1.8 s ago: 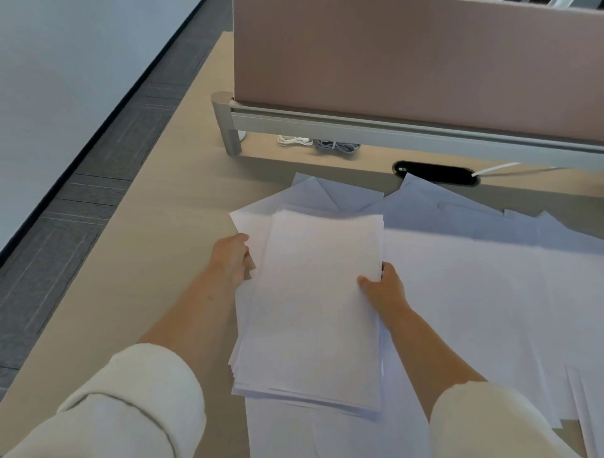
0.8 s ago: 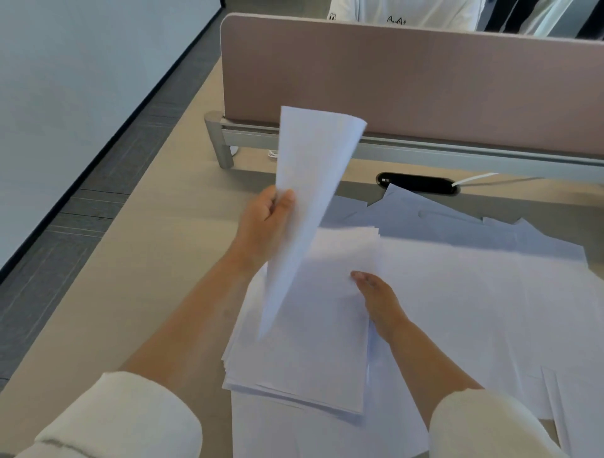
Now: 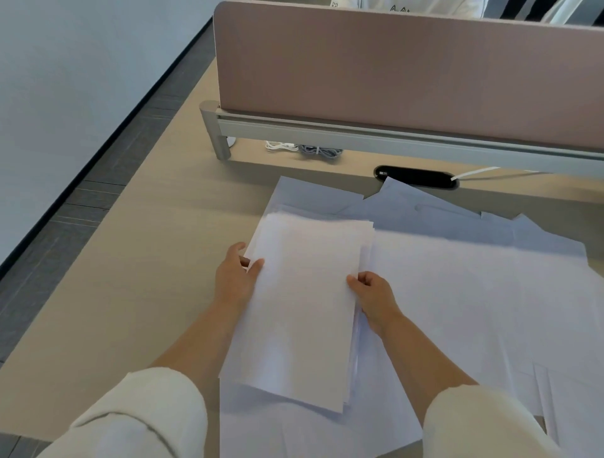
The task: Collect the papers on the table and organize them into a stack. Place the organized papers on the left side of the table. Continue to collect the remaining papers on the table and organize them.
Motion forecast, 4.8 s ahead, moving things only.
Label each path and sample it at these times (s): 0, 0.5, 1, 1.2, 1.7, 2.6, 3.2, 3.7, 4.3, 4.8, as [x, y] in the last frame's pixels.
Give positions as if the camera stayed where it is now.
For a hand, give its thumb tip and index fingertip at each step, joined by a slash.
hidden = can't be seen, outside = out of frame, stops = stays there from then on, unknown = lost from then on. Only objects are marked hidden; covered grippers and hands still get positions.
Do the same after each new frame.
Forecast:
thick stack of white paper: [300, 307] [302, 303] [301, 301] [302, 299] [288, 279] [148, 314] [136, 314] [111, 312] stops
thin bundle of white paper: hidden hidden hidden hidden hidden hidden hidden [319, 360] [332, 368] [301, 353]
left hand: [260, 257]/[243, 242] [270, 280]/[246, 260] [275, 281]/[244, 261] [273, 273]/[244, 260] [242, 255]/[242, 253] [70, 351]/[50, 324] [115, 317]/[124, 292] [263, 306]/[246, 294] [288, 349]/[264, 308] [252, 340]/[210, 339]
right hand: [347, 277]/[350, 288] [360, 271]/[361, 283] [335, 272]/[334, 264] [336, 270]/[330, 263] [322, 264]/[321, 253] [170, 300]/[173, 281] [198, 282]/[187, 274] [338, 295]/[349, 274] [371, 318]/[378, 290] [353, 329]/[346, 314]

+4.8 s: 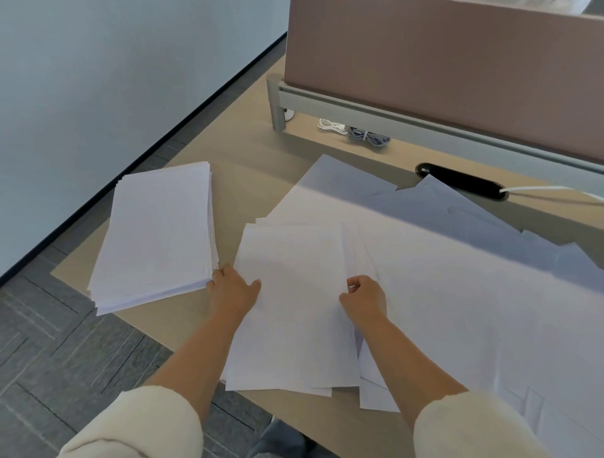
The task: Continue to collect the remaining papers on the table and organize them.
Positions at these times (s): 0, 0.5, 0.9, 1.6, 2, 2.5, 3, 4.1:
thin bundle of white paper: [294, 304] [294, 316] [303, 291] [403, 259] [415, 257] [424, 261] [423, 303] [435, 337]
left hand: [256, 279]/[224, 269] [250, 287]/[244, 288] [264, 275]/[262, 268] [367, 266]/[367, 267] [381, 252]/[383, 251] [388, 250]/[374, 236] [384, 278]/[386, 262] [390, 295]/[382, 301]
right hand: [347, 297]/[345, 284] [335, 286]/[347, 277] [348, 272]/[357, 264] [474, 293]/[467, 282] [494, 285]/[486, 280] [493, 278]/[507, 270] [512, 283]/[520, 288] [497, 325]/[506, 335]

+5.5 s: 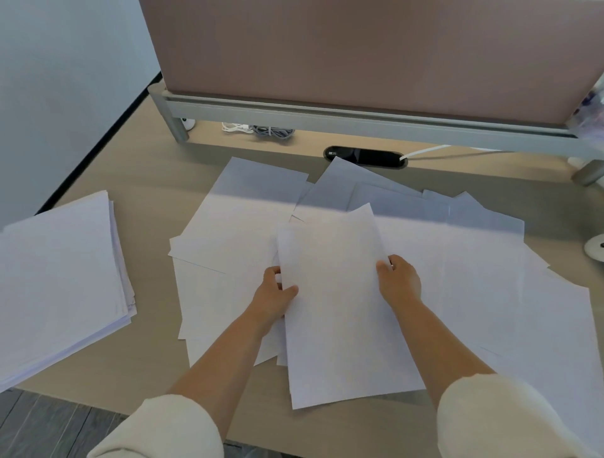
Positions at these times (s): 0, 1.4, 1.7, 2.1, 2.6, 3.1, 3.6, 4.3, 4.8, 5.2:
thin bundle of white paper: [342, 304] [237, 212] [244, 214] [240, 211] [231, 211] [250, 270] [251, 270] [239, 297] [237, 300] [279, 266]
left hand: [295, 285]/[285, 271] [199, 205]/[198, 208] [206, 205]/[198, 208] [209, 193]/[217, 194] [187, 205]/[215, 198] [204, 260]/[205, 270] [205, 264]/[199, 268] [181, 303]/[176, 310] [196, 291]/[194, 269] [252, 244]/[257, 230]
right hand: [386, 264]/[384, 272] [277, 229]/[275, 227] [289, 231]/[280, 230] [284, 230]/[284, 230] [275, 208]/[263, 216] [303, 250]/[303, 259] [298, 248]/[303, 235] [281, 262]/[285, 247] [262, 266]/[276, 252] [321, 265]/[315, 253]

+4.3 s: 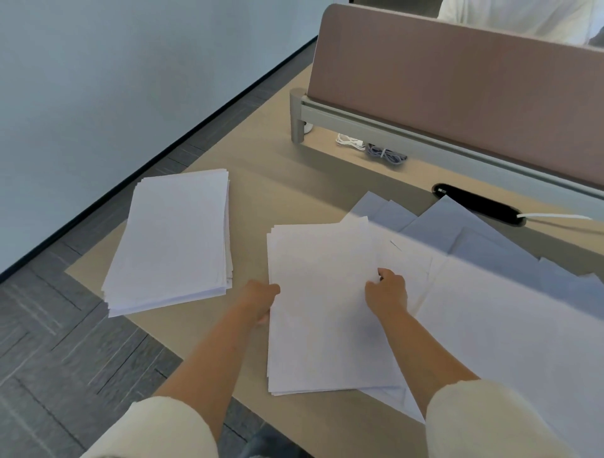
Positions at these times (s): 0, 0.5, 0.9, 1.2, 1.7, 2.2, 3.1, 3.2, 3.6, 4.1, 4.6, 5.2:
thin bundle of white paper: [326, 304] [327, 308] [385, 290] [471, 301] [502, 317] [489, 316] [490, 364] [491, 367] [481, 348] [483, 367] [492, 346] [577, 359]
left hand: [274, 292]/[271, 298] [298, 287]/[299, 266] [378, 263]/[382, 251] [418, 288]/[417, 277] [445, 302]/[444, 307] [443, 304]/[429, 290] [468, 318]/[461, 313] [477, 329]/[472, 322] [455, 305]/[449, 302] [447, 333]/[440, 325] [447, 294]/[426, 283] [496, 308]/[477, 291]
right hand: [373, 284]/[378, 270] [358, 283]/[369, 272] [422, 302]/[415, 288] [518, 326]/[519, 314] [570, 340]/[560, 344] [540, 337]/[546, 332] [559, 377]/[563, 366] [555, 373]/[561, 367] [549, 364]/[550, 367] [562, 369]/[564, 382] [565, 370]/[558, 355] outside

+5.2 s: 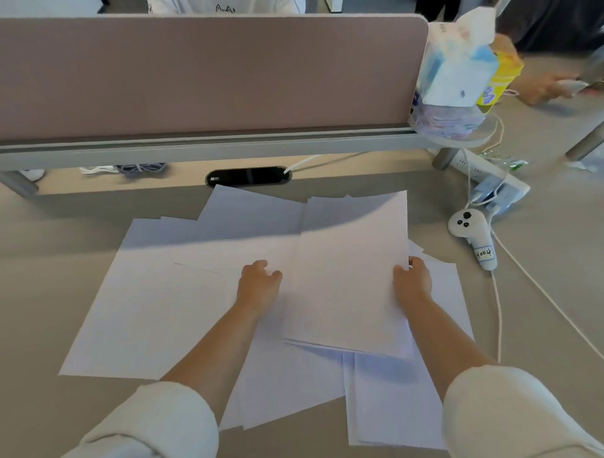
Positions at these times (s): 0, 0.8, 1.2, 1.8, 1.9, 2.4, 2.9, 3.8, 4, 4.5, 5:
thin bundle of white paper: [351, 272] [352, 267] [388, 299] [420, 344] [420, 344] [420, 342] [424, 346] [403, 326] [347, 301] [297, 312] [286, 317]
left hand: [276, 271]/[266, 262] [303, 271]/[303, 267] [322, 275]/[311, 282] [350, 303]/[356, 307] [344, 306]/[357, 303] [346, 304]/[353, 298] [347, 302]/[353, 298] [351, 291]/[355, 280] [298, 285]/[299, 270] [233, 310]/[214, 304] [230, 320]/[220, 316]
right hand: [402, 269]/[398, 264] [399, 259]/[403, 250] [445, 292]/[433, 280] [479, 326]/[474, 327] [473, 325]/[473, 330] [463, 317]/[475, 324] [476, 322]/[472, 313] [446, 291]/[450, 300] [386, 283]/[386, 275] [331, 284]/[340, 289] [320, 293]/[327, 278]

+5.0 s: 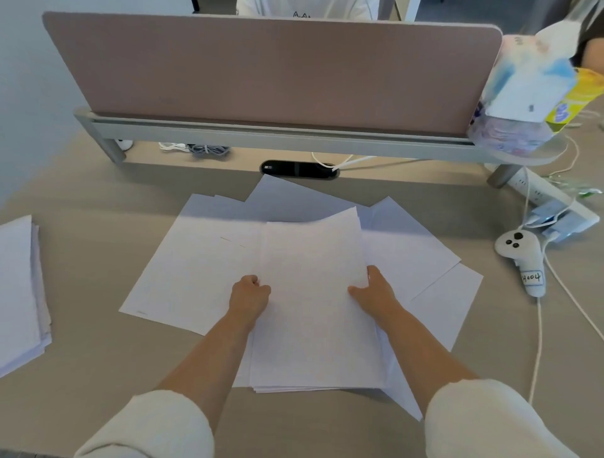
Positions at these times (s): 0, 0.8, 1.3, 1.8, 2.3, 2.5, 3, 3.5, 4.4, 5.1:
thin bundle of white paper: [313, 300] [362, 255] [350, 236] [311, 224] [308, 223] [307, 223] [311, 227] [321, 269] [329, 278] [365, 269]
left hand: [263, 292]/[255, 284] [236, 256]/[228, 247] [240, 235]/[231, 238] [224, 230]/[227, 233] [243, 226]/[236, 233] [246, 230]/[241, 234] [254, 221]/[262, 229] [282, 250]/[273, 247] [284, 262]/[283, 251] [303, 262]/[291, 245]
right hand: [350, 285]/[358, 273] [379, 285]/[395, 276] [343, 268]/[349, 260] [296, 260]/[302, 256] [297, 259]/[293, 258] [295, 260]/[288, 262] [315, 264]/[329, 246] [363, 290]/[365, 288] [373, 284]/[385, 277] [410, 284]/[404, 291]

